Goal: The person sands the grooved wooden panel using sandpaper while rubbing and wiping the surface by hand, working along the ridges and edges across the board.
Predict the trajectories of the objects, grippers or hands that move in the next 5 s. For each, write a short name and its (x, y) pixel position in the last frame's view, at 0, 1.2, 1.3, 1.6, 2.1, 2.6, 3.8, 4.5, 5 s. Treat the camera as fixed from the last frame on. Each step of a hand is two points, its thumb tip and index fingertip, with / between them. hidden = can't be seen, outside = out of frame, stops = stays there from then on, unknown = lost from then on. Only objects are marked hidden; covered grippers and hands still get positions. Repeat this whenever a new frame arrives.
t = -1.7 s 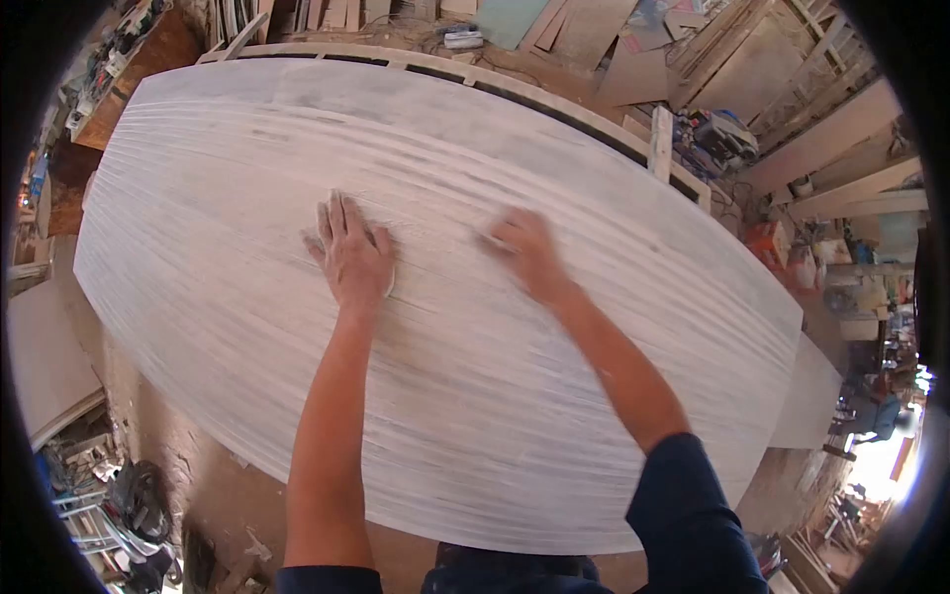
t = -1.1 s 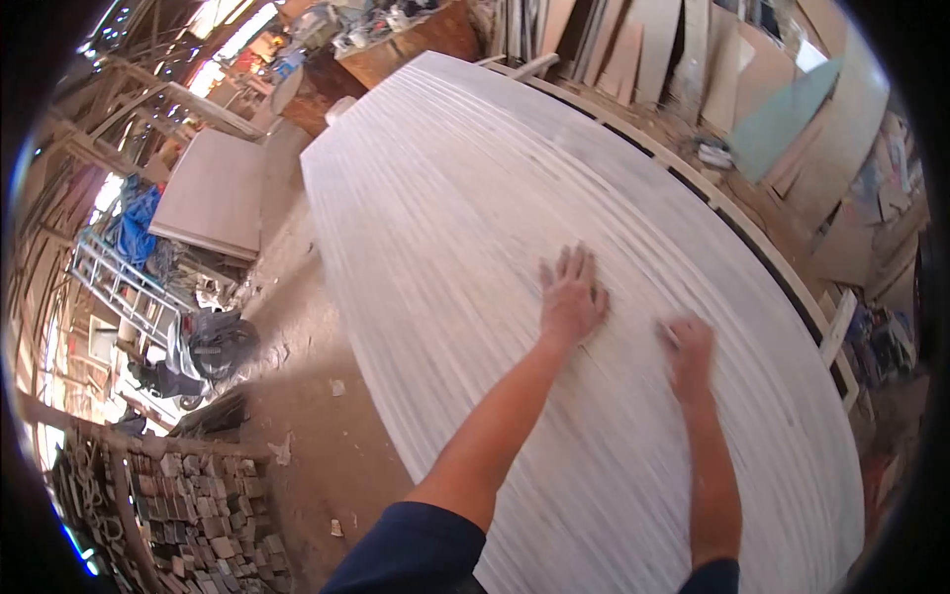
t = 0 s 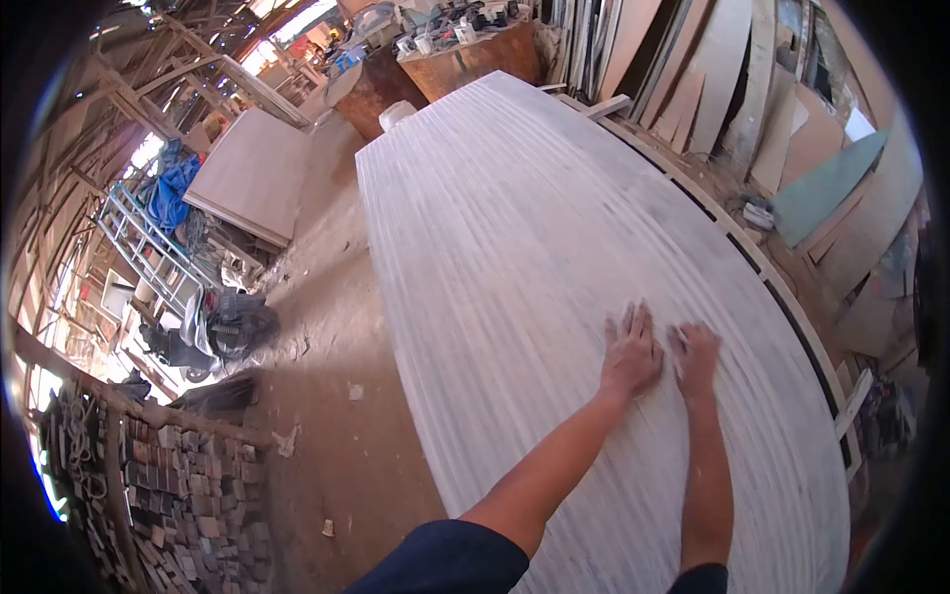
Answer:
small folded sandpaper: (680, 337) (745, 467) (708, 390) (713, 400) (670, 327) (768, 528) outside (773, 583) hidden
white round sanding pad: hidden (639, 377) (637, 378) (637, 376) (637, 374) (640, 367) outside (722, 580) (729, 577)
right hand: (679, 345)/(684, 342) (736, 458)/(741, 453) (705, 398)/(707, 391) (709, 403)/(712, 397) (670, 336)/(672, 332) (761, 527)/(766, 524) outside (766, 589)/(773, 584) outside

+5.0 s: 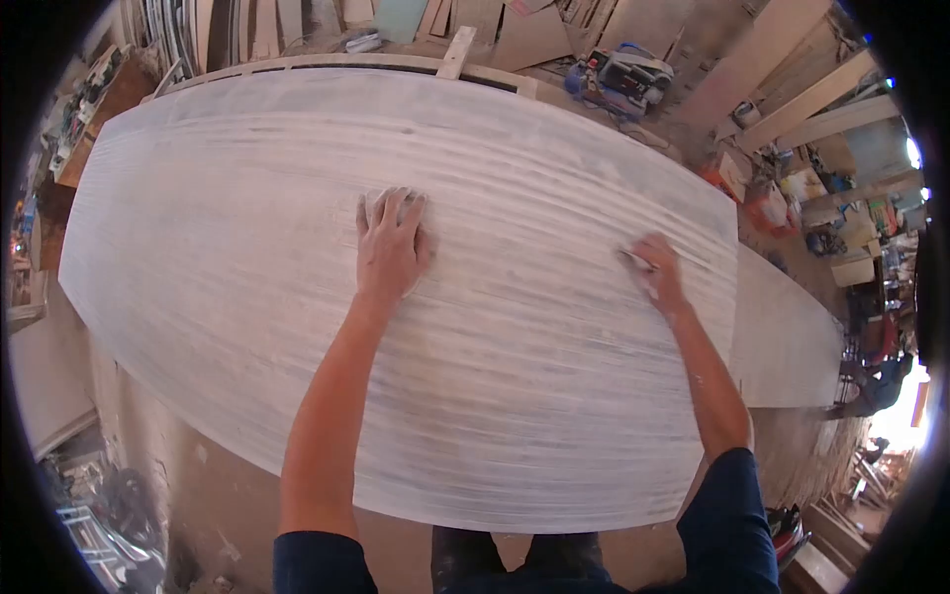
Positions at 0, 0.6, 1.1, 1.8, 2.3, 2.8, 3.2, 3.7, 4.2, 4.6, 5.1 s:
small folded sandpaper: (637, 260) (724, 292) (625, 250) (564, 226) (542, 216) (767, 315) (752, 266) (742, 301) (731, 297) (661, 267) (653, 263)
white round sanding pad: (401, 252) (525, 385) (610, 380) (608, 372) (605, 370) (642, 308) (740, 329) (654, 307) (618, 293) (620, 300) (631, 310)
left hand: (416, 229)/(414, 196) (526, 337)/(501, 308) (617, 338)/(598, 310) (616, 335)/(589, 306) (610, 332)/(586, 306) (647, 274)/(625, 251) (744, 306)/(723, 292) (652, 279)/(632, 259) (619, 258)/(587, 245) (621, 260)/(591, 247) (608, 272)/(580, 263)
right hand: (621, 258)/(621, 248) (710, 291)/(713, 285) (631, 259)/(634, 254) (569, 236)/(572, 227) (547, 232)/(547, 221) (758, 313)/(758, 311) (746, 268)/(742, 264) (734, 302)/(736, 297) (717, 295)/(722, 293) (669, 277)/(670, 270) (649, 267)/(651, 261)

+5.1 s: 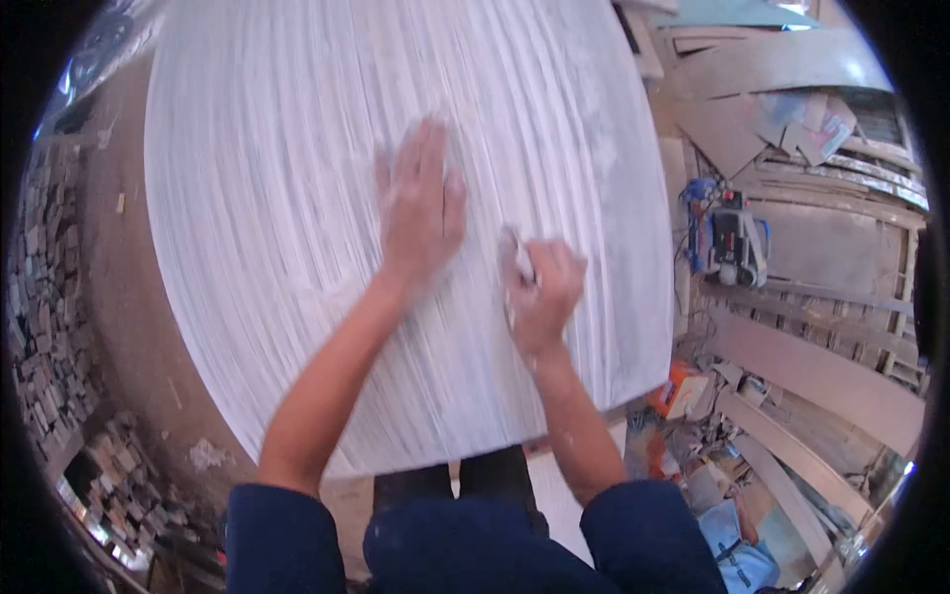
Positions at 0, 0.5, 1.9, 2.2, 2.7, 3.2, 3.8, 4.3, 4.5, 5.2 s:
small folded sandpaper: (520, 257) outside (588, 468) (566, 450) (481, 65) (463, 11) (585, 431) (557, 354) (503, 81) (479, 3)
white round sanding pad: (427, 238) (415, 201) (478, 339) (423, 122) (378, 36) (382, 26) (481, 360) (461, 308) (419, 158) (398, 103)
left hand: (459, 176)/(446, 127) (441, 170)/(425, 112) (512, 309)/(511, 260) (459, 85)/(456, 48) outside outside (512, 334)/(514, 283) (503, 286)/(510, 236) (450, 113)/(453, 71) (434, 56)/(432, 20)
right hand: (512, 256)/(520, 251) outside (581, 460)/(581, 460) (559, 438)/(568, 438) (471, 69)/(481, 63) (451, 12)/(465, 6) (576, 421)/(583, 423) (547, 334)/(556, 336) (498, 104)/(508, 97) (479, 20)/(485, 18)

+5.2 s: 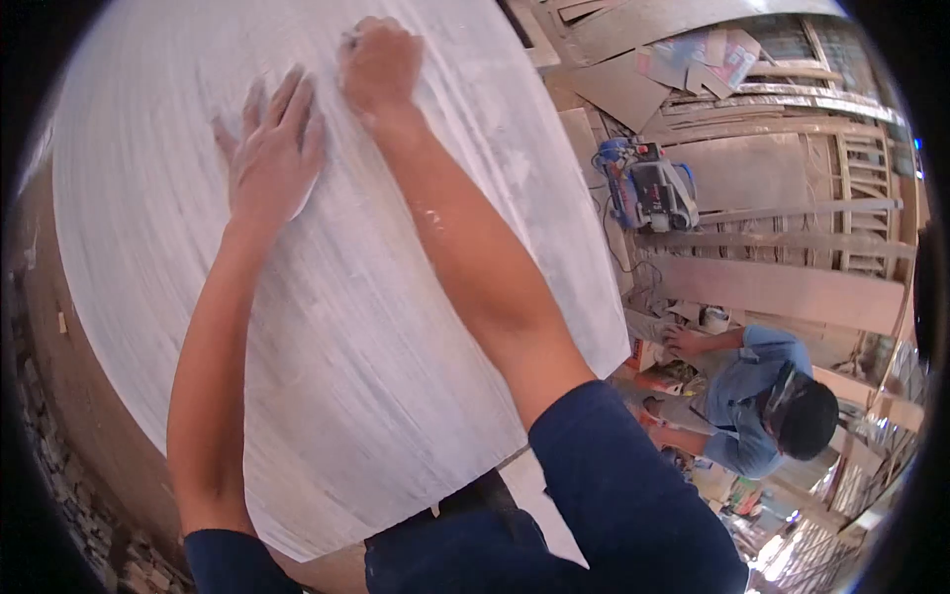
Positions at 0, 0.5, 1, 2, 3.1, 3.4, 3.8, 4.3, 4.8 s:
small folded sandpaper: (350, 43) (497, 340) (468, 305) (492, 328) (379, 108) (512, 368) (550, 438) (402, 152) outside
white round sanding pad: (291, 181) (290, 180) (334, 260) (303, 179) (277, 115) (406, 302) (494, 453) (299, 168) (267, 128)
left hand: (315, 119)/(305, 78) (314, 120)/(304, 80) (367, 222)/(371, 177) (339, 138)/(354, 100) (311, 66)/(304, 32) (436, 269)/(447, 224) (512, 431)/(525, 400) (338, 140)/(353, 102) (293, 64)/(280, 37)
right hand: (354, 62)/(360, 57) (479, 333)/(489, 320) (463, 304)/(468, 289) (481, 322)/(488, 318) (377, 117)/(383, 105) (505, 373)/(516, 361) (543, 442)/(552, 431) (397, 164)/(407, 146) (329, 2)/outside

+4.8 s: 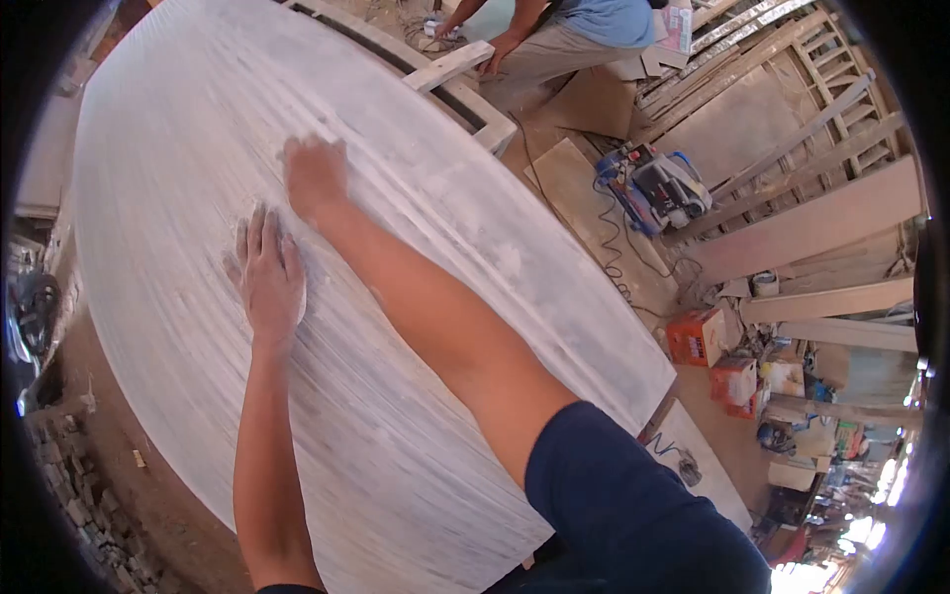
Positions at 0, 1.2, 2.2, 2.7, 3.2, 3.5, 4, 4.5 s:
small folded sandpaper: (285, 157) (591, 455) (467, 335) (676, 462) (638, 482) (597, 464) (611, 468) (626, 480)
white round sanding pad: (288, 294) (472, 431) (306, 289) (545, 485) (582, 515) (482, 545) (274, 498) (169, 357)
left hand: (286, 236)/(265, 212) (492, 406)/(488, 367) (307, 248)/(289, 216) (560, 462)/(552, 436) (603, 514)/(609, 489) (509, 538)/(515, 515) (283, 461)/(269, 427) (177, 313)/(169, 280)
right hand: (291, 164)/(291, 158) (579, 450)/(585, 449) (449, 331)/(454, 323) (664, 461)/(666, 461) (627, 480)/(631, 478) (583, 454)/(590, 453) (599, 465)/(605, 461) (617, 474)/(627, 472)

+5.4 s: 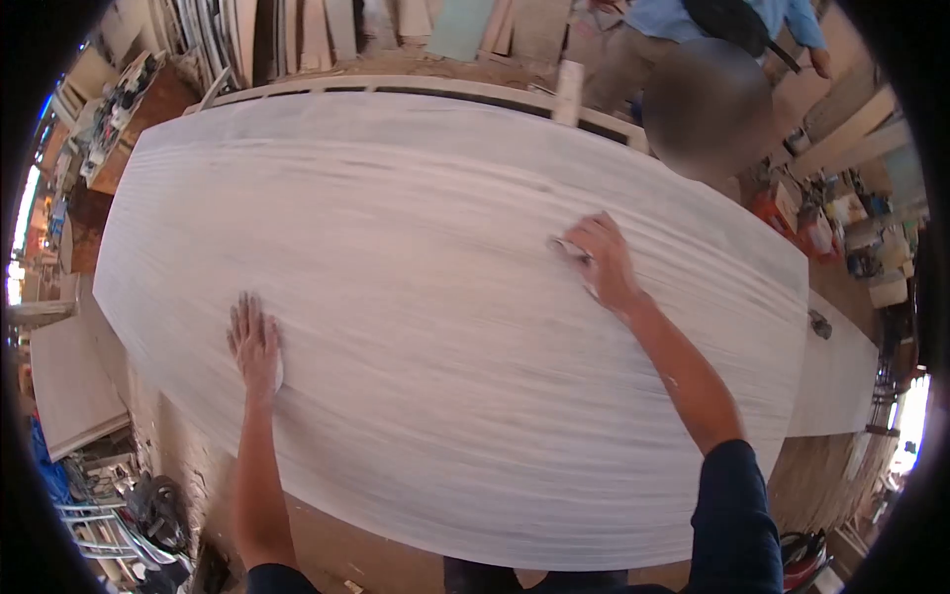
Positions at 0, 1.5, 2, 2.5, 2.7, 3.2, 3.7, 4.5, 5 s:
small folded sandpaper: (570, 249) (426, 210) (331, 183) (436, 216) (314, 179) (424, 209) (176, 171) (204, 175) (530, 241)
white round sanding pad: (270, 365) (251, 284) (226, 256) (225, 256) (225, 254) (230, 258) (201, 259) (165, 260) (403, 271)
left hand: (274, 319)/(252, 296) (258, 241)/(243, 219) (236, 215)/(224, 198) (234, 216)/(223, 200) (235, 214)/(225, 197) (239, 221)/(228, 203) (173, 231)/(168, 216) (174, 236)/(171, 220) (421, 260)/(431, 228)
right hand: (571, 257)/(567, 243) (430, 219)/(436, 212) (338, 190)/(346, 192) (436, 219)/(430, 212) (333, 190)/(334, 193) (421, 214)/(418, 203) (182, 173)/(184, 175) (216, 182)/(214, 183) (527, 239)/(524, 228)

